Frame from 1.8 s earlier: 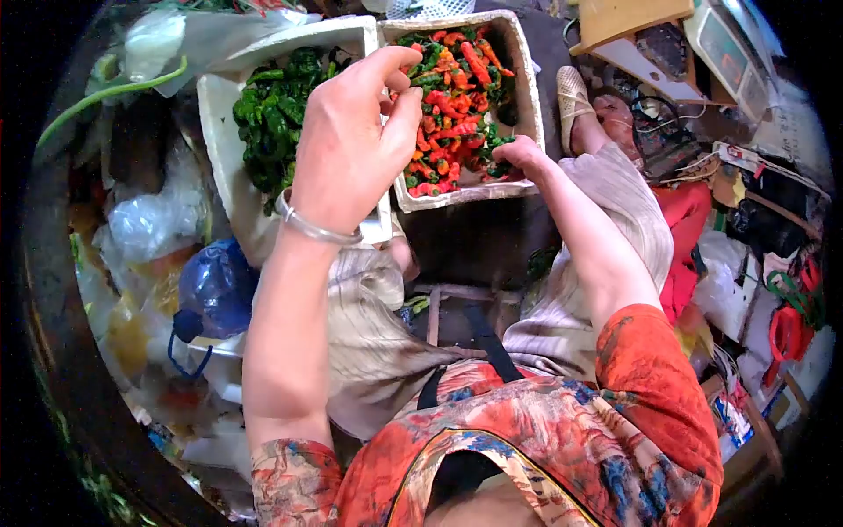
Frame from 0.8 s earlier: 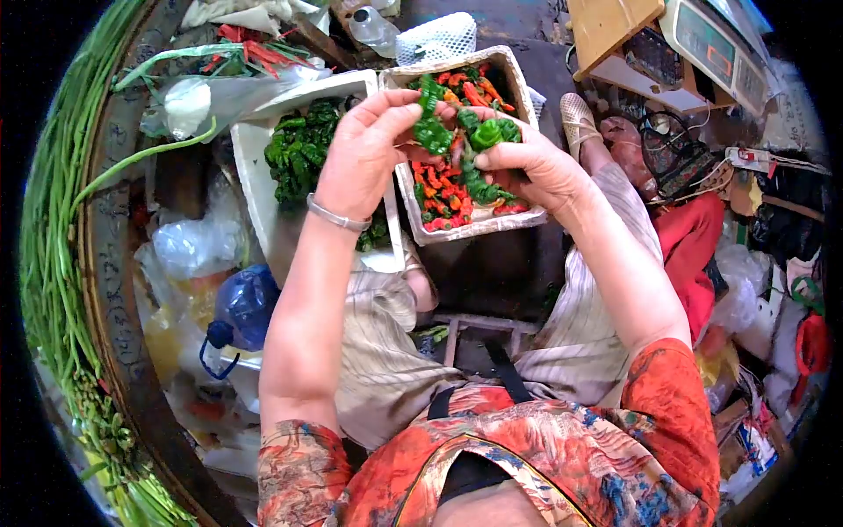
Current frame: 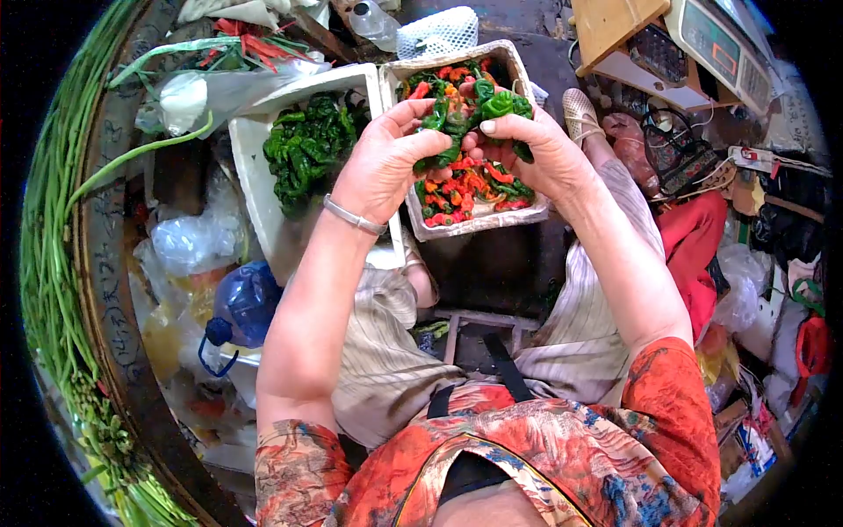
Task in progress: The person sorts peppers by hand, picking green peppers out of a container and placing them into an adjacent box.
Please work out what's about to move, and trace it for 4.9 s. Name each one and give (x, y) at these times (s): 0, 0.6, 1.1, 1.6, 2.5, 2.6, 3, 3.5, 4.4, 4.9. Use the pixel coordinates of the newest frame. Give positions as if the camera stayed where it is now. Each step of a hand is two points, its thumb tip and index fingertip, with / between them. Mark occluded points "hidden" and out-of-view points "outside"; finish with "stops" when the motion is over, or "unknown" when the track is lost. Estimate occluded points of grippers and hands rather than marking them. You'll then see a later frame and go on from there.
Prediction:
handful of wrinkled green peppers: (472, 121) (465, 120) (467, 123) (453, 129) hidden hidden hidden hidden hidden hidden
slender green pepper: hidden hidden hidden hidden hidden hidden hidden hidden (499, 148) (345, 128)
left hand: (444, 136)/(444, 106) (433, 130)/(439, 102) (436, 130)/(442, 97) (481, 158)/(443, 93) (277, 135)/(223, 114) (296, 134)/(253, 103) (388, 128)/(374, 90) (376, 150)/(370, 108) (390, 149)/(384, 116) (391, 150)/(387, 120)
right hand: (491, 123)/(469, 99) (493, 118)/(473, 99) (497, 96)/(464, 94) (502, 84)/(440, 100) (532, 61)/(478, 69) (522, 66)/(483, 70) (490, 139)/(488, 135) (500, 147)/(498, 149) (522, 145)/(521, 153) (415, 115)/(404, 104)

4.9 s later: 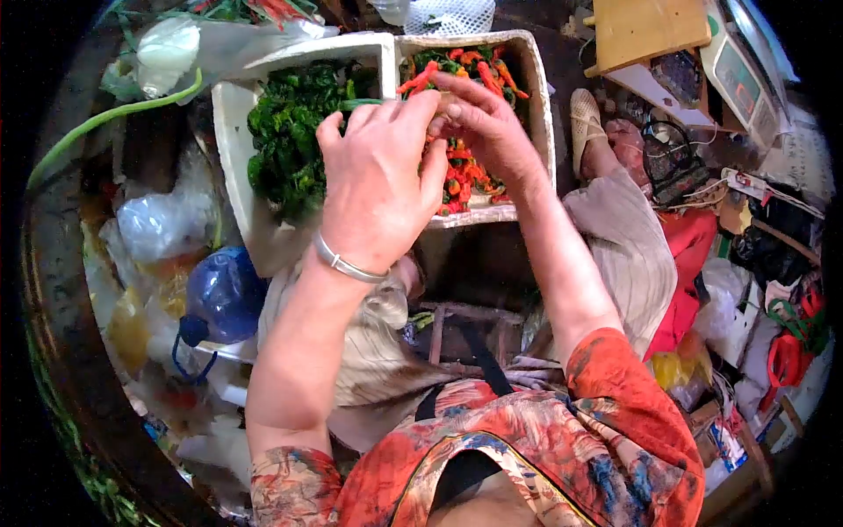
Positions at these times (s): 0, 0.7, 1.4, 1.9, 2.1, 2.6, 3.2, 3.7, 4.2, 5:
white foam net sleeve: (449, 16) (449, 16) (449, 16) (449, 16) (449, 16) (449, 16) (449, 16) (449, 16) (456, 9) outside
small dark green pepper: hidden hidden hidden (510, 145) (500, 112) (409, 17) (443, 12) (454, 14) (447, 15) hidden
left hand: (436, 142)/(436, 105) (433, 147)/(434, 101) (428, 156)/(432, 109) (430, 162)/(432, 115) (437, 166)/(435, 116) (436, 157)/(434, 104) (429, 152)/(426, 99) (427, 159)/(422, 107) (407, 172)/(399, 121) (407, 170)/(399, 121)
right hand: (452, 101)/(434, 85) (503, 165)/(509, 160) (492, 141)/(501, 134) (509, 148)/(514, 147) (500, 117)/(504, 118) (413, 17)/(415, 18) (462, 12)/(467, 11) (482, 28)/(488, 21) (459, 28)/(472, 24) outside

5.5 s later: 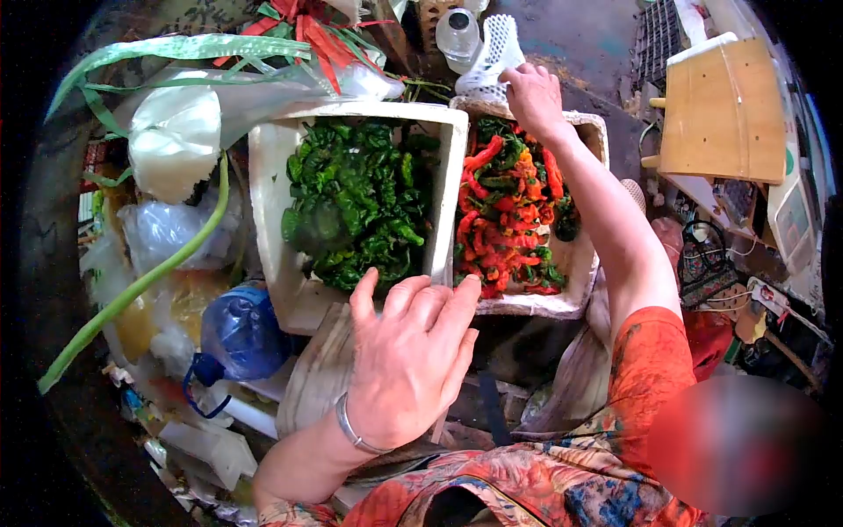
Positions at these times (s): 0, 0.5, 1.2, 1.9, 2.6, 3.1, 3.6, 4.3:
white foam net sleeve: (491, 61) (485, 63) (550, 42) (507, 75) (512, 84) (512, 84) (512, 84) hidden
small dark green pepper: hidden hidden (551, 41) (507, 76) (511, 81) (511, 81) hidden hidden
left hand: (470, 339)/(475, 281) (467, 332)/(470, 276) (473, 339)/(480, 284) (483, 336)/(490, 281) (485, 345)/(496, 295) (536, 315)/(548, 269) (559, 316)/(578, 278) (545, 339)/(556, 305)
right hand: (512, 88)/(505, 76) (507, 58)/(491, 38) (547, 70)/(554, 63) (501, 118)/(495, 100) (598, 132)/(596, 125) (550, 183)/(563, 168) (547, 306)/(549, 291) (549, 255)/(543, 246)

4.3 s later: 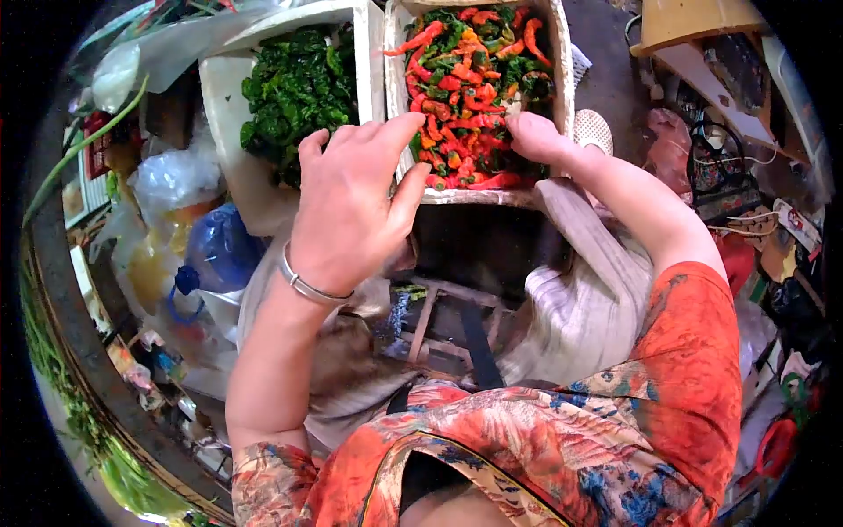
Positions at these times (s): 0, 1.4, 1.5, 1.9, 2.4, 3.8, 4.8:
bunch of green peppers with a large curved one: hidden (366, 123) (373, 127) (338, 121) (328, 130) (333, 128) (282, 116)
left hand: (418, 168)/(419, 121) (370, 123)/(382, 95) (371, 126)/(378, 98) (344, 129)/(359, 97) (332, 143)/(349, 104) (337, 142)/(359, 104) (233, 174)/(248, 73)
right hand: (517, 139)/(511, 131) (449, 136)/(453, 127) (403, 131)/(398, 128) (427, 156)/(424, 151) (505, 155)/(495, 145) (453, 163)/(437, 162) (380, 101)/(382, 54)

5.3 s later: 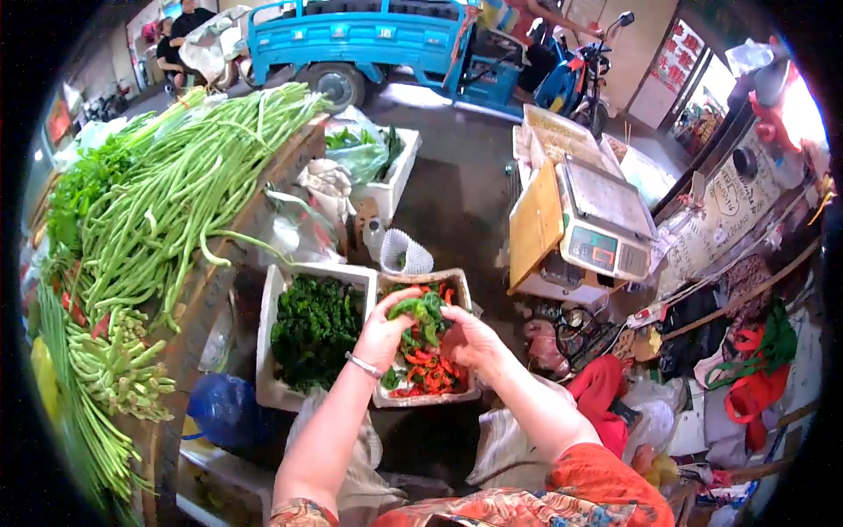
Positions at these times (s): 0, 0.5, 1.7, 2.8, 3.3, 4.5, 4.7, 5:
bunch of green peppers with a large curved one: (421, 312) (424, 314) (409, 317) (410, 298) (395, 325) hidden hidden hidden
left hand: (416, 317)/(420, 292) (410, 319)/(420, 293) (394, 315)/(399, 293) (395, 278)/(400, 269) (395, 319)/(403, 305) (376, 299)/(363, 269) (359, 311)/(352, 291) (354, 316)/(349, 296)
right hand: (442, 311)/(435, 305) (449, 301)/(437, 296) (449, 307)/(440, 302) (447, 316)/(436, 309) (439, 314)/(430, 307) (420, 335)/(414, 332) (413, 360)/(412, 356) (401, 367)/(399, 364)

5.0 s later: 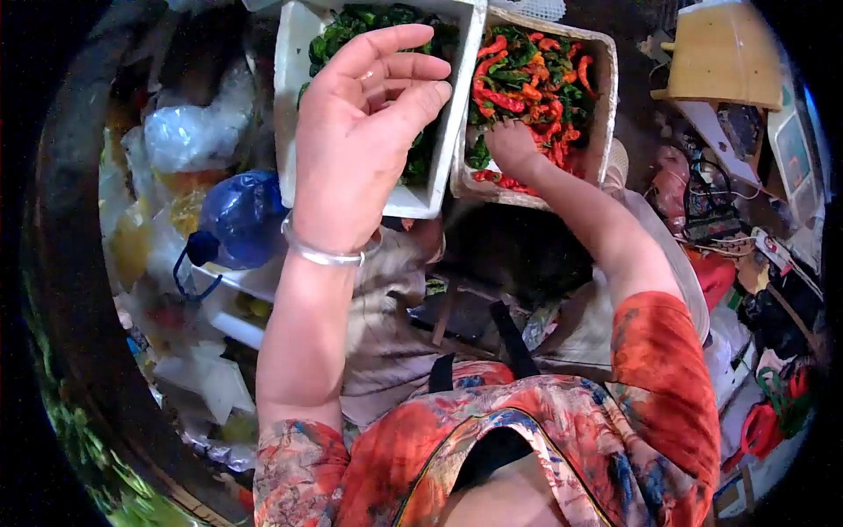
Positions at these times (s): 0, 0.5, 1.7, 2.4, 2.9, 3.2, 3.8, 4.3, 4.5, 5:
small handful of curled green peppers: (479, 148) (480, 137) (503, 120) hidden hidden hidden hidden hidden hidden hidden
wrinkled green pepper: hidden hidden hidden (515, 170) (475, 135) (504, 151) (504, 132) hidden hidden hidden
left hand: (446, 88)/(434, 37) (429, 101)/(425, 48) (430, 67)/(433, 35) (436, 69)/(442, 39) (467, 78)/(475, 44) (464, 81)/(475, 46) (456, 69)/(458, 43) (458, 65)/(458, 42) (467, 69)/(464, 42) (466, 72)/(466, 47)
right hand: (499, 149)/(496, 143) (475, 163)/(483, 135) (510, 97)/(478, 120) (477, 97)/(471, 94) (471, 144)/(471, 139) (513, 150)/(513, 146) (527, 137)/(512, 128) (470, 73)/(464, 69) (537, 131)/(531, 121) (491, 188)/(477, 169)

